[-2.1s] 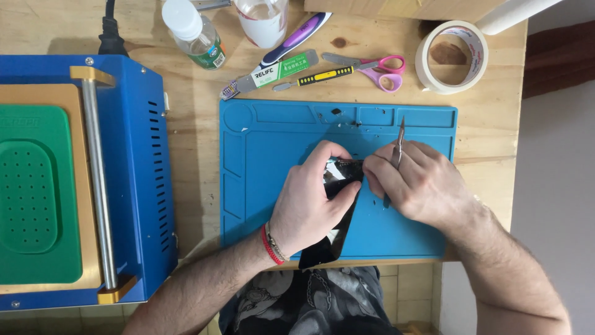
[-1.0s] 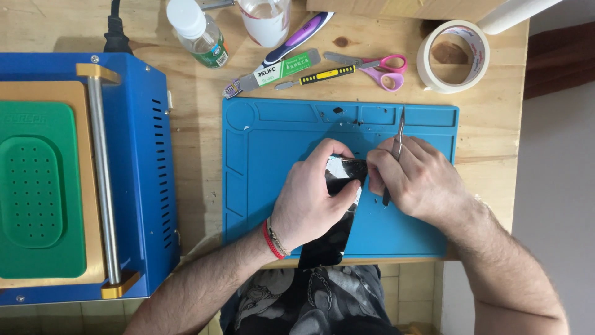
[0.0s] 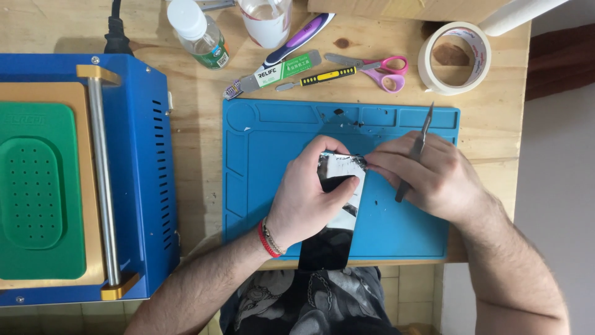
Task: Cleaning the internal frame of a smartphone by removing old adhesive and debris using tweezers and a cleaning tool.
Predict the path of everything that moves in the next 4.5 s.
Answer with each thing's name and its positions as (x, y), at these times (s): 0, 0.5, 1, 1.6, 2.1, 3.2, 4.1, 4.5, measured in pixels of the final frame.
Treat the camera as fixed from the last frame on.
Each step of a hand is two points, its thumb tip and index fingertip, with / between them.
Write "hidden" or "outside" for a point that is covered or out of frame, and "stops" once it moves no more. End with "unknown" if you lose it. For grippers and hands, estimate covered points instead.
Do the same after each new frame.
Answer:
metal scalpel: (416, 152) (402, 161) (399, 157) (413, 140) (401, 161) (405, 162) (407, 162) (412, 158)
right hand: (378, 166)/(371, 156) (395, 162)/(380, 171) (392, 165)/(383, 177) (382, 155)/(371, 143) (370, 167)/(353, 155) (370, 169)/(352, 154) (373, 172)/(357, 156) (378, 168)/(358, 157)

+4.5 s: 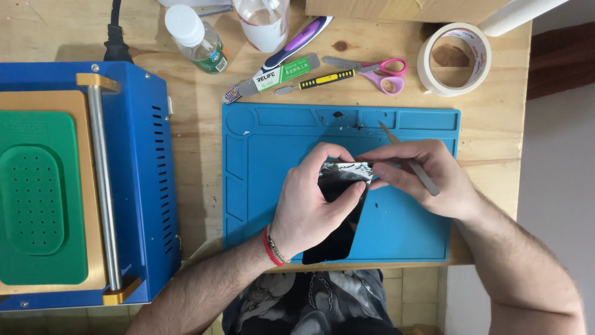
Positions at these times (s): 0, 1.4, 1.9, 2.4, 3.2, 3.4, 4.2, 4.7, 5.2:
metal scalpel: (410, 160) (415, 156) (408, 166) (405, 167) (428, 144) (434, 149) (431, 141) (432, 134) (424, 154)
right hand: (376, 170)/(357, 159) (372, 173)/(372, 169) (370, 178)/(373, 180) (371, 176)/(379, 182) (379, 158)/(380, 147) (400, 146)/(388, 160) (388, 141)/(384, 149) (373, 164)/(398, 152) (396, 177)/(376, 158)

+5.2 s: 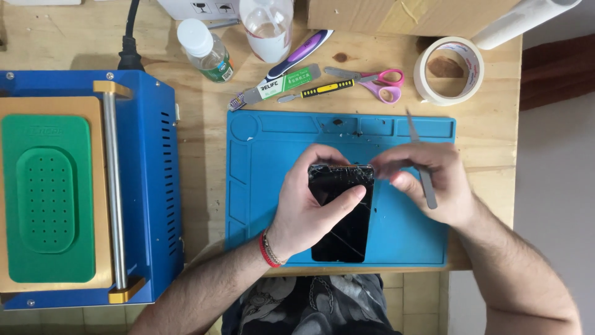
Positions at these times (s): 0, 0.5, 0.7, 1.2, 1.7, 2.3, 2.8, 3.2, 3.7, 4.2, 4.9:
cracked black phone screen: (341, 213) (368, 197) (369, 202) (367, 205) (369, 202) (371, 203) (368, 201) (364, 177) (357, 182) (360, 172) (372, 192)
metal scalpel: (421, 160) (419, 170) (419, 171) (417, 172) (419, 173) (422, 173) (421, 171) (448, 142) (440, 142) (421, 159) (428, 169)
left hand: (363, 189)/(346, 168) (352, 178)/(345, 168) (346, 170)/(349, 167) (334, 164)/(344, 176) (342, 166)/(350, 164) (339, 167)/(347, 168) (347, 177)/(339, 157) (348, 172)/(344, 173) (342, 170)/(334, 171) (343, 170)/(330, 168) (362, 177)/(350, 150)
right hand: (394, 181)/(376, 164) (384, 188)/(382, 184) (385, 186)/(376, 179) (382, 191)/(371, 179) (387, 192)/(380, 183) (388, 192)/(379, 179) (384, 187)/(374, 176) (419, 134)/(406, 133) (399, 144)/(396, 144) (387, 175)/(383, 174) (394, 180)/(380, 180)

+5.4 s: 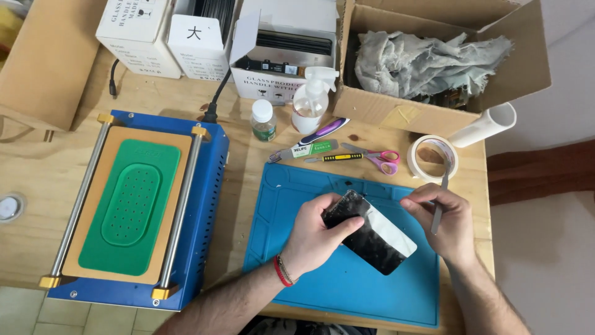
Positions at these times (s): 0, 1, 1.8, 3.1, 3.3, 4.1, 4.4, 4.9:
cracked black phone screen: (369, 232) (368, 233) (372, 245) (383, 194) (387, 216) (364, 287) (359, 303) (371, 316)
metal scalpel: (441, 198) (426, 206) (436, 197) (445, 208) (445, 214) (446, 215) (387, 216) (299, 218)
left hand: (363, 217)/(353, 210) (362, 219)/(355, 214) (367, 228)/(359, 224) (376, 236)/(365, 232) (372, 236)/(347, 252) (373, 293)/(380, 279) (366, 312)/(380, 289) (364, 334)/(403, 307)
right hand: (400, 202)/(408, 201) (390, 204)/(389, 202) (396, 192)/(400, 188) (417, 195)/(415, 200) (415, 202)/(411, 206) (446, 198)/(424, 185) (402, 191)/(405, 179) (326, 199)/(309, 207)

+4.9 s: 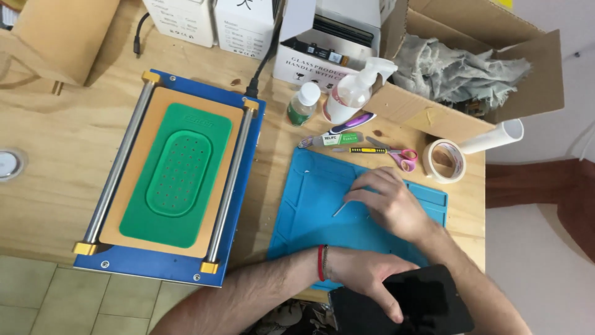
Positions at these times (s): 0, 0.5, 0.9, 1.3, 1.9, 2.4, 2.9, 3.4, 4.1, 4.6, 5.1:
cracked black phone screen: (402, 303) (407, 290) (408, 279) (393, 209) (408, 243) (376, 191) (394, 188) (392, 262) (383, 225) (384, 229) (383, 220)
metal scalpel: (342, 207) (340, 154) hidden hidden hidden hidden hidden (380, 157) stops
purple and white toothbrush: (339, 129) (339, 129) (336, 134) (345, 138) (336, 131) (494, 166) (436, 212) (420, 223) (432, 210) (420, 212) (423, 204)
green and silver RELIFE pry tool: (335, 140) (335, 140) (335, 140) (335, 140) (334, 152) (343, 145) stops
left hand: (399, 319)/(429, 297) (406, 307)/(431, 289) (409, 282)/(426, 264) (396, 213)/(397, 167) (415, 245)/(423, 217) (384, 193)/(378, 163) (395, 224)/(401, 169) (384, 204)/(411, 200) (392, 210)/(387, 204) (398, 211)/(392, 209) (392, 203)/(388, 200)
right hand: (364, 192)/(346, 198) (347, 158)/(344, 151) (350, 130)/(333, 128) (362, 149)/(364, 143) (340, 136)/(325, 132) (499, 156)/(501, 162) (426, 213)/(424, 212) (417, 227)/(423, 239) (432, 200)/(425, 191) (417, 205)/(419, 201) (425, 198)/(427, 195)

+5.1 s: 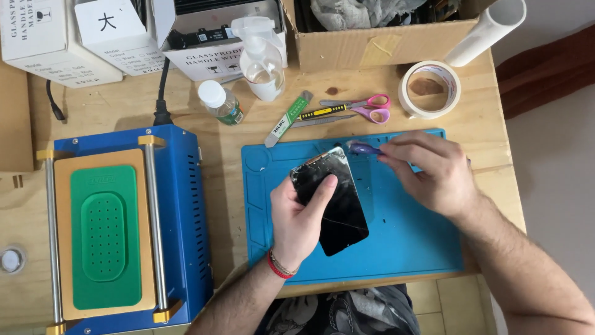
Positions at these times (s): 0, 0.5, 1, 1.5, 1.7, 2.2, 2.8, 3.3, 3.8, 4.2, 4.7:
cracked black phone screen: (331, 201) (337, 207) (332, 207) (333, 207) (342, 218) (342, 218) (340, 218) (337, 216) (334, 210) (340, 219) (340, 224)
purple and white toothbrush: (395, 154) (409, 148) (393, 170) (391, 164) (392, 164) (391, 165) (460, 127) (459, 109) (401, 163) (401, 168) (394, 169)
blue silicone work mat: (350, 206) (350, 206) (350, 206) (350, 206) (350, 206) (350, 206) (347, 206) (339, 205) stops
left hand: (334, 178)/(333, 174) (340, 183)/(341, 181) (336, 182)/(336, 176) (334, 179)/(335, 172) (350, 188)/(351, 180) (348, 191)/(346, 186) (350, 193)/(355, 181) (346, 188)/(344, 189) (338, 178)/(341, 172) (354, 189)/(352, 182) (357, 194)/(360, 185)
right hand: (382, 152)/(381, 150) (393, 143)/(392, 137) (376, 168)/(372, 165) (377, 166)/(374, 162) (377, 164)/(375, 160) (375, 165)/(374, 163) (434, 137)/(454, 145) (413, 132)/(454, 120) (384, 163)/(373, 162) (390, 168)/(374, 171) (397, 170)/(366, 170)

